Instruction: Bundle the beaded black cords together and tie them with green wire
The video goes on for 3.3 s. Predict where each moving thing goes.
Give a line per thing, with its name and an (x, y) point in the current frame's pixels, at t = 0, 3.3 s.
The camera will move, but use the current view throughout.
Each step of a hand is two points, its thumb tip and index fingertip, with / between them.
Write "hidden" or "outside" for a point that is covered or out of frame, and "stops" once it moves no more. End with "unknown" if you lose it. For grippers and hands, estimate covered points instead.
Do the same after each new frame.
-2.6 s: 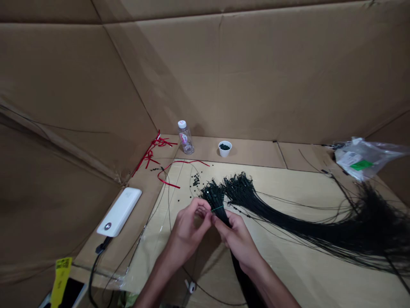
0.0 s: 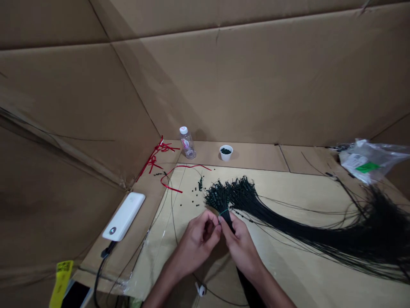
green tie wire: (223, 212) (228, 197)
left hand: (220, 225)/(217, 232) (227, 208)/(224, 210)
right hand: (218, 216)/(211, 218) (220, 210)/(213, 204)

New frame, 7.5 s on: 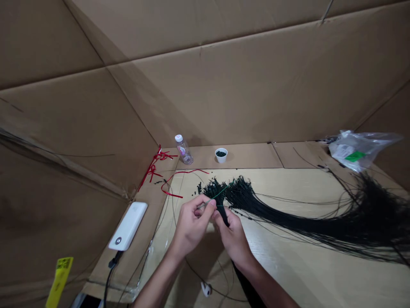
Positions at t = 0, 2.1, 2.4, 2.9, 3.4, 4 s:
green tie wire: (218, 197) hidden (215, 210) (213, 206) (215, 205) (217, 205)
left hand: (217, 202)/(215, 213) (220, 212)/(222, 227) (210, 213)/(212, 217) (209, 204)/(210, 214) (213, 201)/(211, 211) (214, 196)/(212, 202)
right hand: (213, 209)/(208, 210) (221, 207)/(220, 211) (218, 200)/(218, 225) (218, 199)/(216, 222) stops

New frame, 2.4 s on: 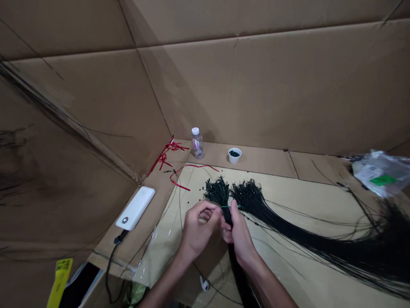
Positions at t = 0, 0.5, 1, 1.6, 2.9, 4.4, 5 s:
bundle of beaded black cords: (227, 216) (228, 215) (229, 214) (229, 213) (229, 217) (210, 214) (220, 218)
green tie wire: (224, 207) (223, 203) (226, 202) (227, 202) (224, 201) (210, 193) (214, 197)
left hand: (220, 209)/(221, 213) (220, 200)/(219, 210) (225, 198)/(221, 207) (227, 193)/(223, 199) (220, 192)/(217, 200) (209, 184)/(206, 195) (207, 195)/(207, 202)
right hand: (229, 198)/(225, 223) (229, 197)/(223, 219) (231, 197)/(223, 217) (231, 197)/(225, 217) (232, 192)/(221, 204) (219, 196)/(221, 200) (223, 198)/(225, 207)

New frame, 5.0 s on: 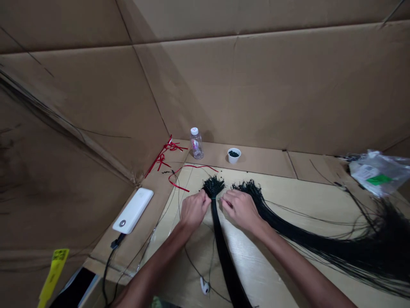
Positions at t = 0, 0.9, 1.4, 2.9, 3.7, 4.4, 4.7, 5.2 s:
green tie wire: (214, 198) (213, 199) (219, 197) stops
left hand: (206, 197)/(207, 204) (205, 199)/(202, 203) (211, 204)/(220, 205) (210, 205)/(214, 208) (211, 196)/(213, 198) (214, 196)/(216, 201) (212, 197)/(213, 202) (218, 195)/(213, 199)
right hand: (223, 200)/(225, 209) (224, 198)/(228, 209) (227, 196)/(229, 206) (230, 195)/(230, 201) (232, 194)/(232, 200) (233, 197)/(231, 203) stops

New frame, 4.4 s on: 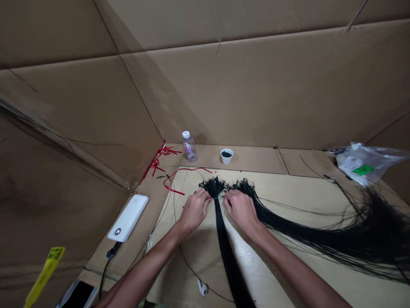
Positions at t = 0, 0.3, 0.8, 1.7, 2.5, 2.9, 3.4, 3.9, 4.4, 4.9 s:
bundle of beaded black cords: (220, 222) (220, 222) (220, 222) (220, 222) (225, 231) (223, 233) (224, 233) (226, 237) (229, 241) (227, 243)
green tie wire: (217, 198) (216, 198) (216, 199) (219, 199) (219, 202) (213, 200) (215, 200) (212, 206) (219, 207) (217, 208)
left hand: (209, 198)/(211, 203) (207, 199)/(208, 203) (213, 196)/(208, 201) (215, 209)/(214, 211) (221, 219)/(222, 215) (216, 219)/(219, 214) (217, 221)/(221, 215) (218, 221)/(223, 209) (225, 223)/(224, 212) (233, 230)/(226, 211)
right hand: (227, 197)/(226, 204) (227, 198)/(227, 204) (226, 198)/(225, 205) (226, 197)/(226, 203) (217, 194)/(219, 197) (212, 197)/(215, 197) (215, 195)/(216, 198) (206, 200)/(201, 197) (225, 216)/(228, 223) unknown

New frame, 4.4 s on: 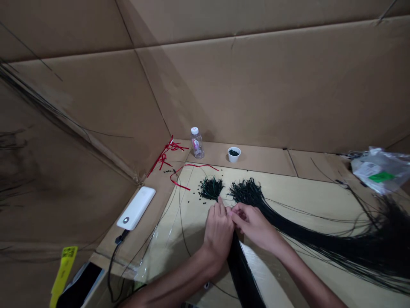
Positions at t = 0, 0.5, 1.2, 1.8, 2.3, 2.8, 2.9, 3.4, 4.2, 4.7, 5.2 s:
bundle of beaded black cords: (234, 237) (232, 238) (226, 229) (230, 215) stops
green tie wire: (224, 204) (222, 204) (219, 205) (217, 204) (214, 200) (214, 200) (214, 199) (213, 200) (216, 198) (215, 195) (219, 192)
left hand: (228, 220)/(229, 209) (237, 227)/(230, 208) (240, 238)/(223, 210) (210, 212)/(222, 208) (202, 190)/(201, 193) (209, 193)/(207, 191) (215, 193)/(212, 188) (227, 184)/(227, 179) (228, 189)/(226, 186) (231, 193)/(235, 190) (228, 173)/(226, 177)

